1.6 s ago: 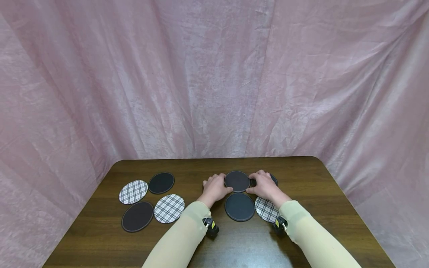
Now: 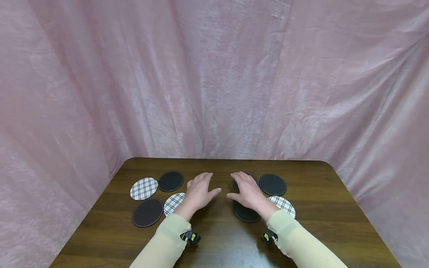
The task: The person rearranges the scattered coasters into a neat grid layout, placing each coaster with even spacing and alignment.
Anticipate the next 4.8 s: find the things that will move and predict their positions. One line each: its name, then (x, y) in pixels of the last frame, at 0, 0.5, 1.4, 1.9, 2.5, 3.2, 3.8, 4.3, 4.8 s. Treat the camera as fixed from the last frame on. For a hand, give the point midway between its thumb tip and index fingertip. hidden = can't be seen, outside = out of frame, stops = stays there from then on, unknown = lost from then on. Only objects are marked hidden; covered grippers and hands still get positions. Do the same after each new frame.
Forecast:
left hand: (215, 181) (198, 184) (178, 197) (174, 202) (172, 207) stops
right hand: (228, 184) (217, 190) (204, 198) (197, 202) unknown

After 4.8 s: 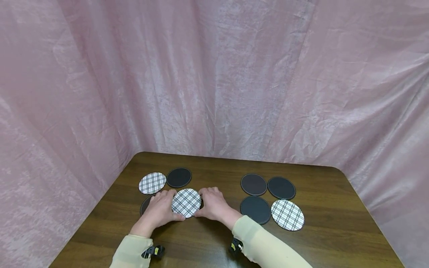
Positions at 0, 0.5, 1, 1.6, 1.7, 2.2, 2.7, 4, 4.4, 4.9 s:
white plaid round coaster: (186, 203) (188, 202) (201, 198) (218, 194) (220, 194) (224, 197) (225, 201) (225, 204) stops
left hand: (179, 205) (181, 204) (193, 200) (209, 195) (211, 195) (215, 199) (216, 202) (217, 205) stops
right hand: (195, 205) (196, 204) (208, 200) (226, 196) (227, 196) (231, 199) (233, 203) (235, 206) stops

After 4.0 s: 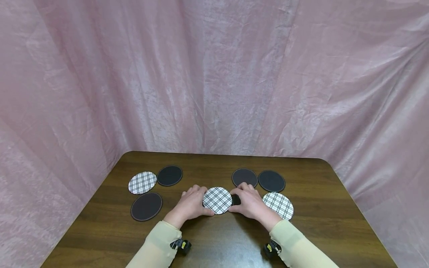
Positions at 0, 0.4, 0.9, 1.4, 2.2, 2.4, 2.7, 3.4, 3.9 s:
left hand: (209, 202) (209, 202) (209, 202) (208, 201) (194, 187) (189, 184) (182, 180) (168, 176) (163, 176)
right hand: (227, 202) (227, 202) (227, 202) (228, 200) (218, 186) (214, 184) (209, 181) (200, 177) (193, 177)

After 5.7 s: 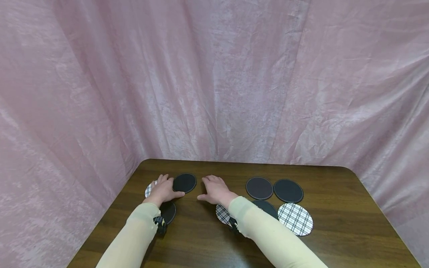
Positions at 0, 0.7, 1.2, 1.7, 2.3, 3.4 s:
black round coaster: (184, 184) (192, 187) (196, 188) (197, 188) (197, 188) (206, 183)
left hand: (177, 186) (183, 190) (186, 192) (189, 192) (188, 192) (198, 186)
right hand: (198, 187) (200, 190) (203, 189) (204, 190) (205, 191) (214, 186)

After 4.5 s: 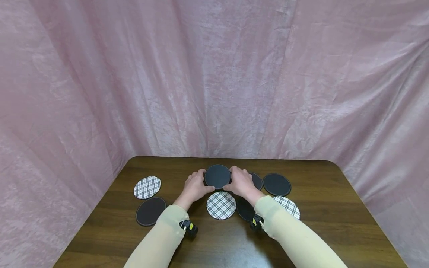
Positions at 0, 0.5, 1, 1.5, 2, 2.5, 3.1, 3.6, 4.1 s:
left hand: (208, 179) (212, 179) (213, 180) (214, 181) (214, 182) (214, 182) (213, 181) (209, 180) (197, 181)
right hand: (225, 179) (228, 180) (230, 181) (230, 183) (230, 184) (230, 184) (231, 182) (223, 180) (212, 183)

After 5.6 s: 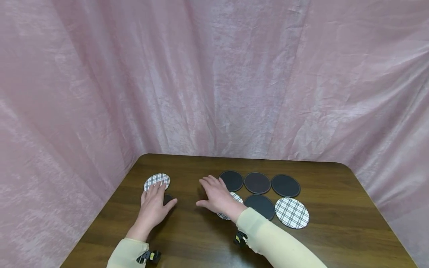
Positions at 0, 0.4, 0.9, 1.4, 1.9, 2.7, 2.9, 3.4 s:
dark brown round coaster: (161, 207) (161, 207) (161, 207) (161, 207) (160, 207) (165, 209) (166, 209) (169, 210)
left hand: (169, 191) (162, 195) (156, 199) (155, 204) (154, 208) (159, 212) (159, 212) (162, 212)
right hand: (197, 191) (190, 194) (183, 198) (179, 202) (176, 206) (176, 210) stops

